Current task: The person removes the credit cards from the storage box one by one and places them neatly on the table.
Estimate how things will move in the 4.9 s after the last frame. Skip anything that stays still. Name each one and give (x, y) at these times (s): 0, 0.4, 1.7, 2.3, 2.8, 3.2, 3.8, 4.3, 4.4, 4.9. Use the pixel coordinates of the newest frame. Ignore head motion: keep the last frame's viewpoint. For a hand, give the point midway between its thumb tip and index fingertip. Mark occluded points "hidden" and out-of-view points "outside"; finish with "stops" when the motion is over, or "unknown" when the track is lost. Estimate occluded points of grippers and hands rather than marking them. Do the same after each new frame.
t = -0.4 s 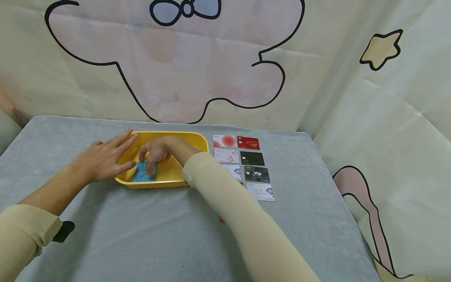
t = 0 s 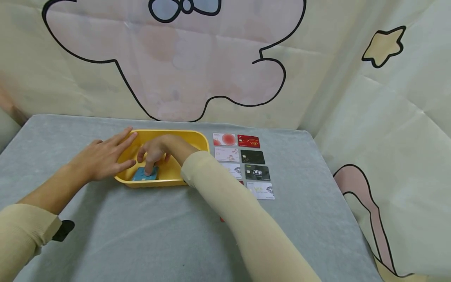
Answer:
blue credit card: (145, 174) (145, 176) (144, 180) (154, 180) (171, 179) (184, 182) (218, 191) (236, 200) (239, 201) (255, 207)
right hand: (143, 170) (143, 176) (146, 174) (159, 170) (173, 167) (183, 169) (223, 179) (244, 193) (247, 194) (265, 201)

